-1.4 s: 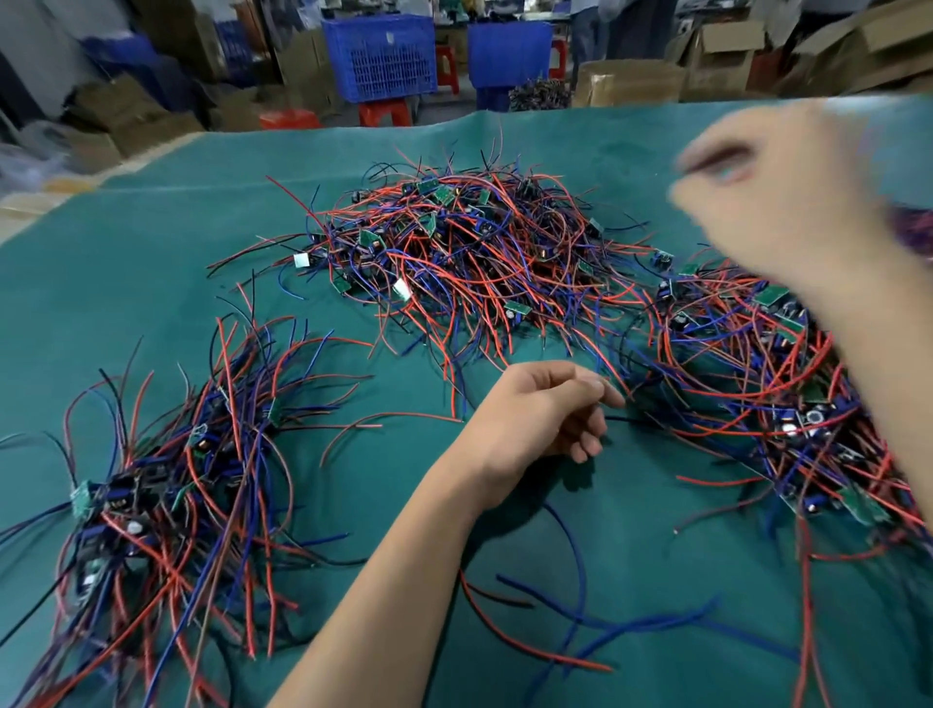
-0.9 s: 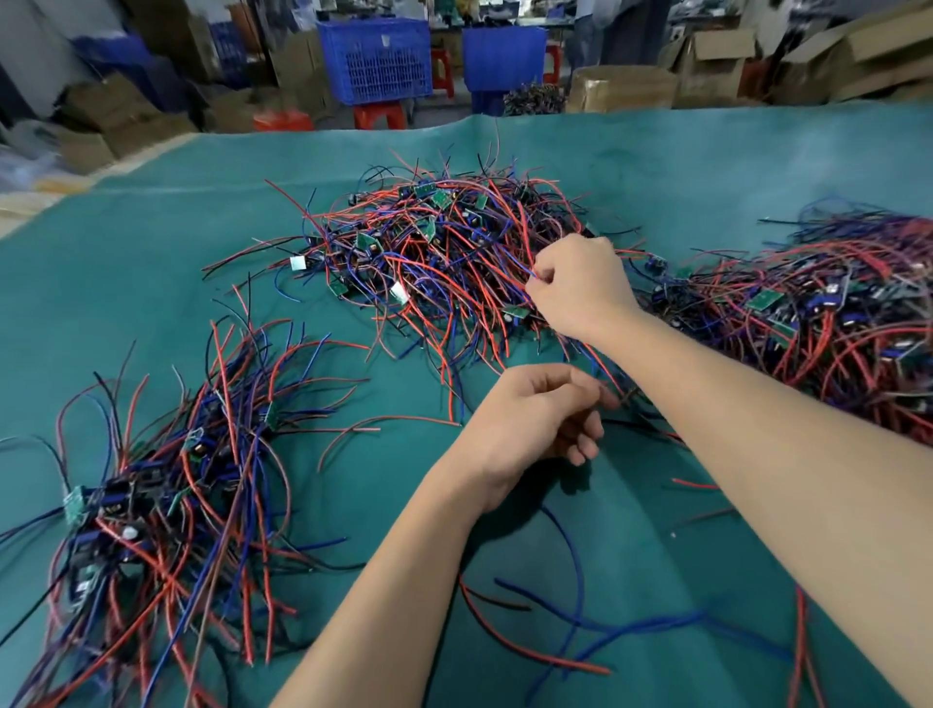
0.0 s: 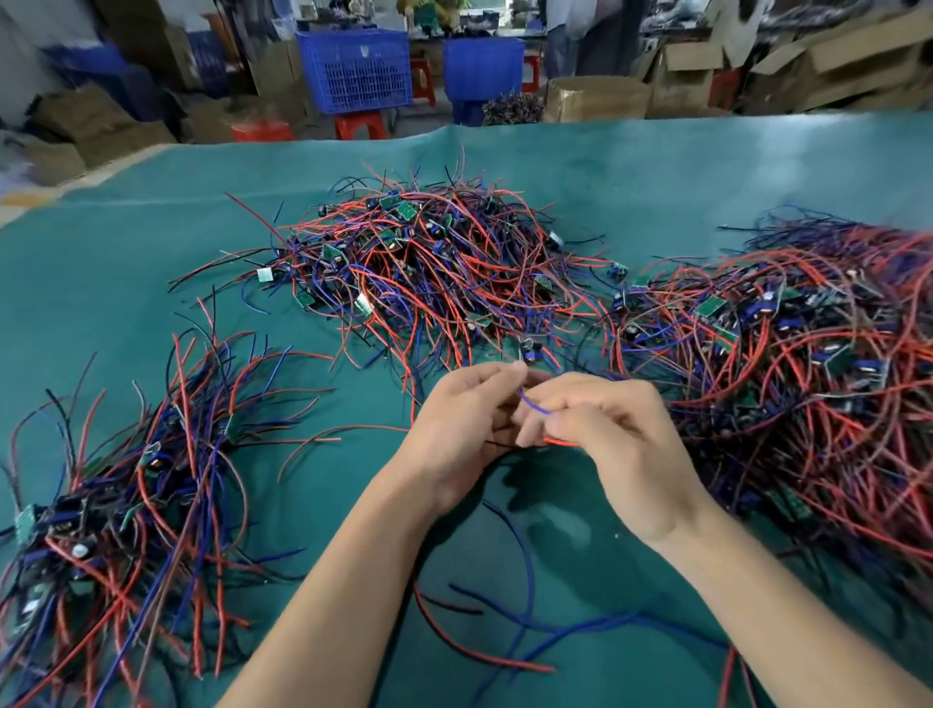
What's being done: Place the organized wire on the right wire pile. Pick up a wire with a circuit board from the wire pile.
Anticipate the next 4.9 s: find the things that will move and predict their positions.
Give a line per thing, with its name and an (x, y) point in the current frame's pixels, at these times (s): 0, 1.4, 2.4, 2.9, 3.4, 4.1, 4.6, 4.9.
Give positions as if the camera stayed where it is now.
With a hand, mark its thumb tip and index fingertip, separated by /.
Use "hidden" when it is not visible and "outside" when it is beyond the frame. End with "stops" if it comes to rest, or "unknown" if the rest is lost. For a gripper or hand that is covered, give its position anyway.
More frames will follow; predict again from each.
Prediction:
circuit board with red and blue wires: (531, 355) (592, 383) (553, 373) (566, 381) (575, 387) (553, 411) (548, 404) (552, 398)
left hand: (525, 372)/(547, 383) (548, 354)/(583, 396) (563, 399)/(547, 395) (553, 383)/(555, 399) (544, 385)/(561, 390) (546, 350)/(555, 408) (548, 343)/(575, 391) (531, 343)/(581, 389)
right hand: (543, 420)/(527, 451) (599, 345)/(586, 369) (562, 365)/(565, 358) (575, 379)/(588, 331) (592, 371)/(578, 343) (554, 391)/(553, 374) (555, 390)/(558, 373) (559, 381)/(559, 370)

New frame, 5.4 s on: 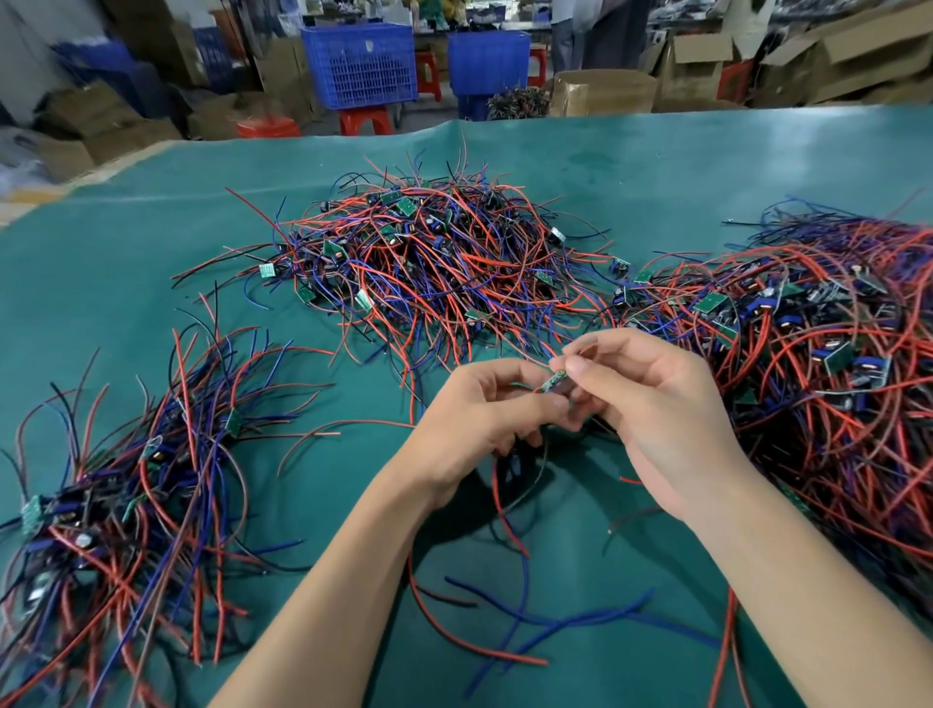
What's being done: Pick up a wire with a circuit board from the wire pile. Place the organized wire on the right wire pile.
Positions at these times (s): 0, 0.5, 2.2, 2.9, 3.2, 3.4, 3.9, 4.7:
circuit board with red and blue wires: (555, 384) (579, 385) hidden hidden hidden hidden hidden hidden
circuit board with red and blue wires: hidden hidden hidden (484, 286) (445, 278) (524, 311) (523, 346) (592, 340)
left hand: (565, 400)/(568, 400) (555, 400)/(568, 415) (556, 407)/(569, 426) (551, 405)/(568, 416) (531, 382)/(550, 384) (490, 326)/(536, 357) (522, 373)/(529, 360) (517, 346)/(525, 354)
right hand: (572, 366)/(569, 358) (642, 328)/(643, 331) (591, 215)/(590, 205) (500, 283)/(508, 280) (552, 240)/(558, 254) (618, 269)/(620, 278) (502, 453)/(527, 461) (598, 334)/(590, 325)

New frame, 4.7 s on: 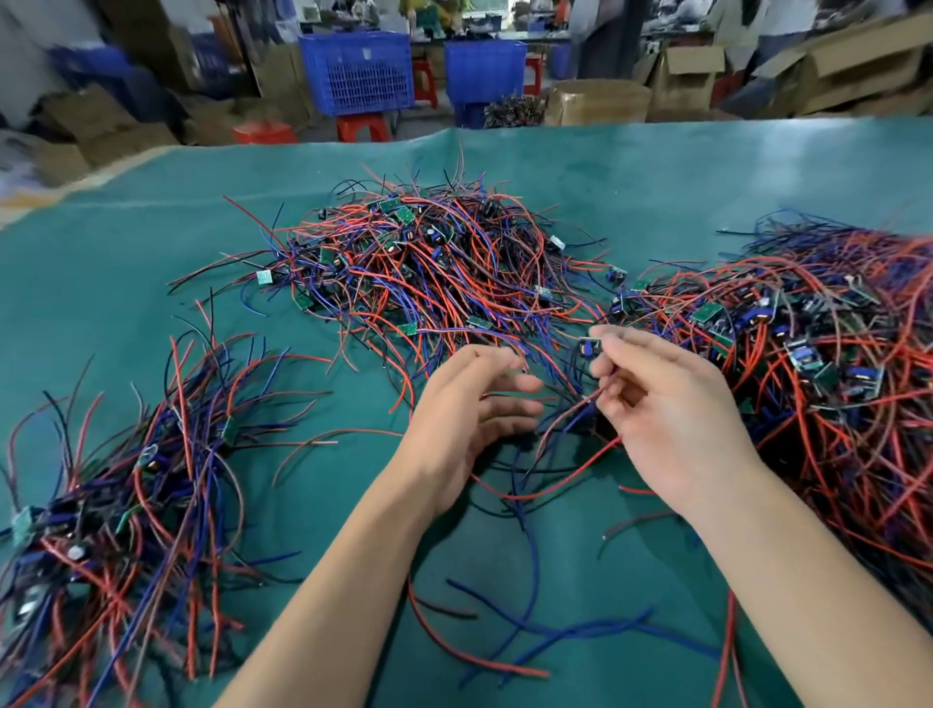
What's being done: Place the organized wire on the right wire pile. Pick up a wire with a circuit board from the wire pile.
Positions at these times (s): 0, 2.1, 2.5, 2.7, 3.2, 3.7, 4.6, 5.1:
circuit board with red and blue wires: (590, 350) (567, 383) (684, 310) hidden hidden hidden hidden hidden
circuit board with red and blue wires: hidden hidden hidden hidden hidden hidden (520, 353) (564, 412)
left hand: (515, 356)/(524, 364) (557, 386)/(575, 421) (567, 397)/(574, 438) (549, 391)/(563, 426) (547, 401)/(565, 421) (543, 404)/(564, 420) (522, 369)/(543, 375) (564, 417)/(574, 440)
right hand: (596, 344)/(588, 335) (570, 363)/(610, 304) (705, 285)/(790, 258) unknown

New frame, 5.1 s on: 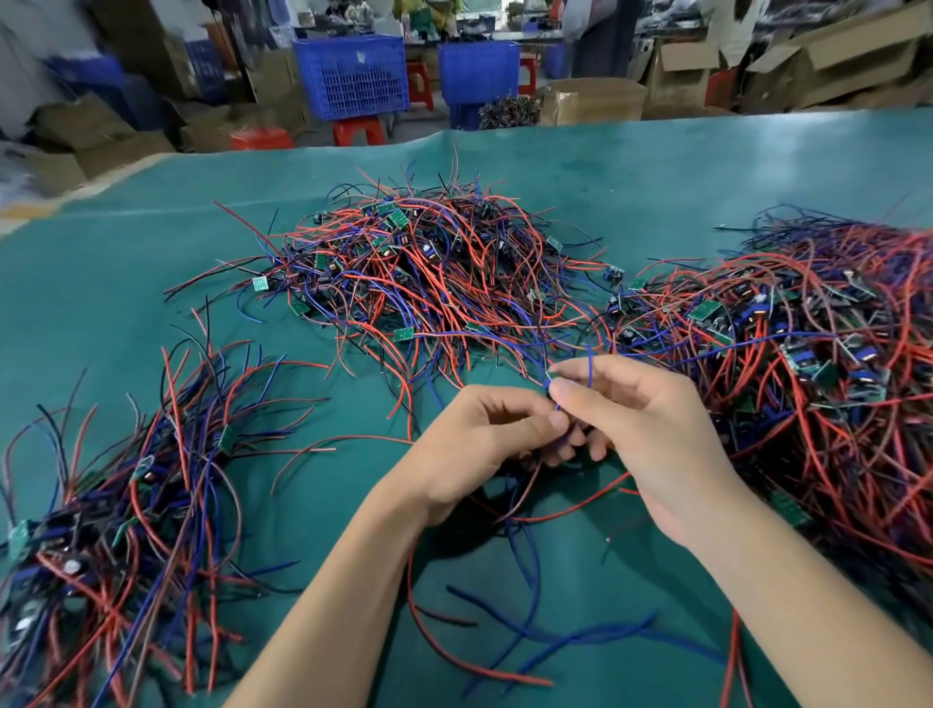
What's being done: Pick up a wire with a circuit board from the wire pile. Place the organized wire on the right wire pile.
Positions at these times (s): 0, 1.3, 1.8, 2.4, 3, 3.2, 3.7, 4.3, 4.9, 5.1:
circuit board with red and blue wires: (563, 415) (551, 388) (562, 406) (531, 371) (692, 312) (791, 291) hidden hidden hidden hidden
circuit board with red and blue wires: hidden hidden hidden hidden hidden hidden hidden hidden (522, 310) (536, 374)
left hand: (563, 420)/(573, 443) (556, 410)/(560, 421) (565, 428)/(562, 423) (546, 396)/(537, 405) (567, 430)/(571, 448) (559, 428)/(576, 436) (549, 418)/(566, 418) (541, 418)/(562, 418) (488, 340)/(527, 363) (507, 372)/(529, 373)
right hand: (551, 389)/(550, 377) (564, 387)/(558, 372) (583, 364)/(584, 378) (621, 341)/(611, 363) (678, 303)/(678, 339) (828, 257)/(793, 310) unknown

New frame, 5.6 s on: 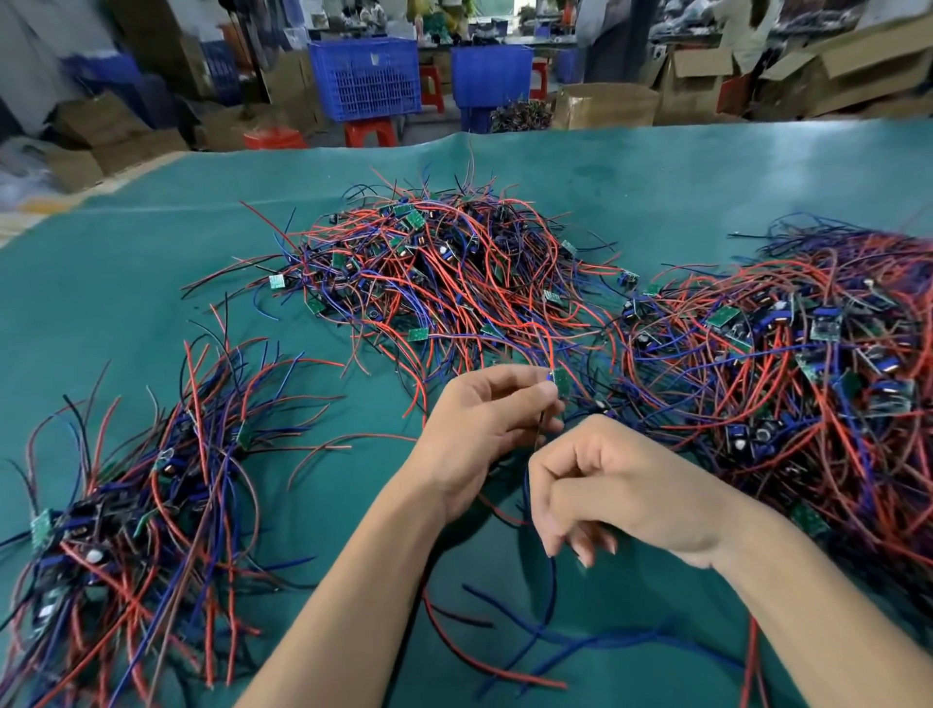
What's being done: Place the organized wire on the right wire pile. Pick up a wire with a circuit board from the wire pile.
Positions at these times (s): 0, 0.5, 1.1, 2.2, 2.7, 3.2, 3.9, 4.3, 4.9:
circuit board with red and blue wires: (558, 382) (565, 395) (570, 388) (738, 312) (793, 316) hidden hidden hidden hidden
circuit board with red and blue wires: hidden hidden hidden hidden hidden hidden (502, 332) (610, 233) (565, 382)
left hand: (553, 392)/(556, 383) (565, 413)/(557, 389) (571, 399)/(567, 417) (549, 394)/(554, 404) (545, 396)/(557, 380) (527, 388)/(537, 381) (534, 406)/(546, 404) (534, 408)/(546, 404) (568, 393)/(575, 418)
right hand: (550, 517)/(556, 540) (565, 393)/(559, 392) (645, 339)/(650, 344) (714, 305)/(711, 302) (781, 272)/(773, 281) (672, 242)/(644, 201) (511, 329)/(497, 321) (606, 240)/(603, 212) (571, 389)/(560, 366)

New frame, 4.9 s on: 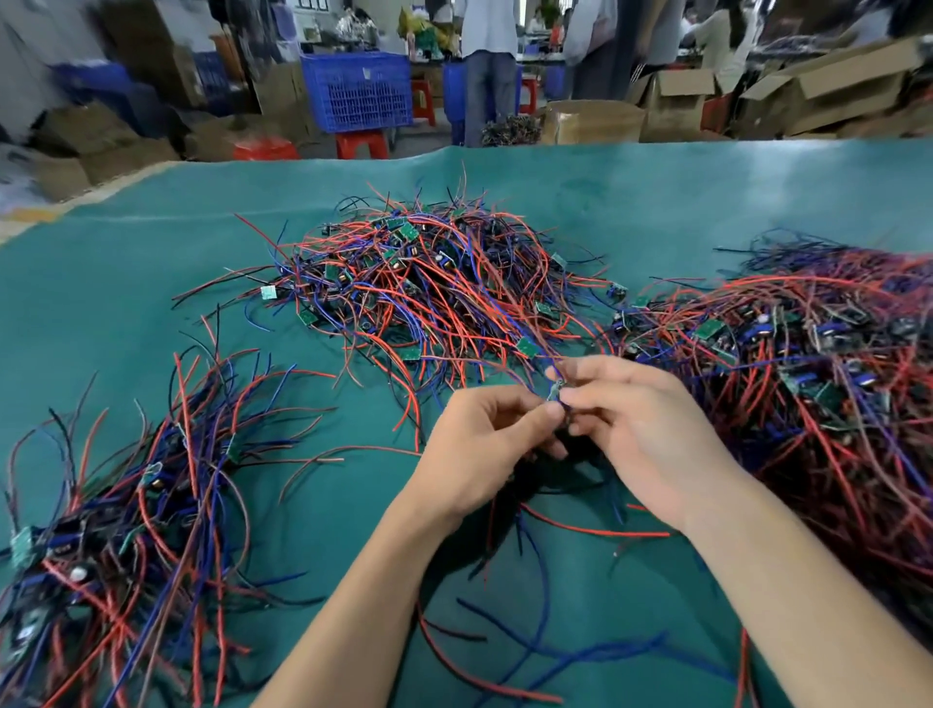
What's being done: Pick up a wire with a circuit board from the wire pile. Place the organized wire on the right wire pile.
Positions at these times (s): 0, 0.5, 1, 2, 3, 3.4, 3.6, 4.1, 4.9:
circuit board with red and blue wires: (557, 393) (566, 409) (586, 424) (788, 225) (249, 440) stops
circuit board with red and blue wires: (528, 347) (528, 347) (528, 347) (528, 347) (578, 288) (553, 386) (553, 392) (538, 372) (893, 277)
left hand: (560, 404)/(567, 429) (557, 413)/(561, 441) (566, 427)/(566, 454) (561, 428)/(574, 451) (543, 413)/(560, 413) (545, 369)/(578, 418) (565, 410)/(558, 439) (542, 390)/(554, 402) (555, 418)/(570, 431)
right hand: (563, 400)/(552, 377) (577, 375)/(585, 387) (792, 295)/(782, 300) (819, 183)/(800, 196) (572, 274)/(580, 267) (570, 377)/(551, 378) (563, 381)/(556, 375) (595, 349)/(589, 365) (844, 248)/(889, 330)

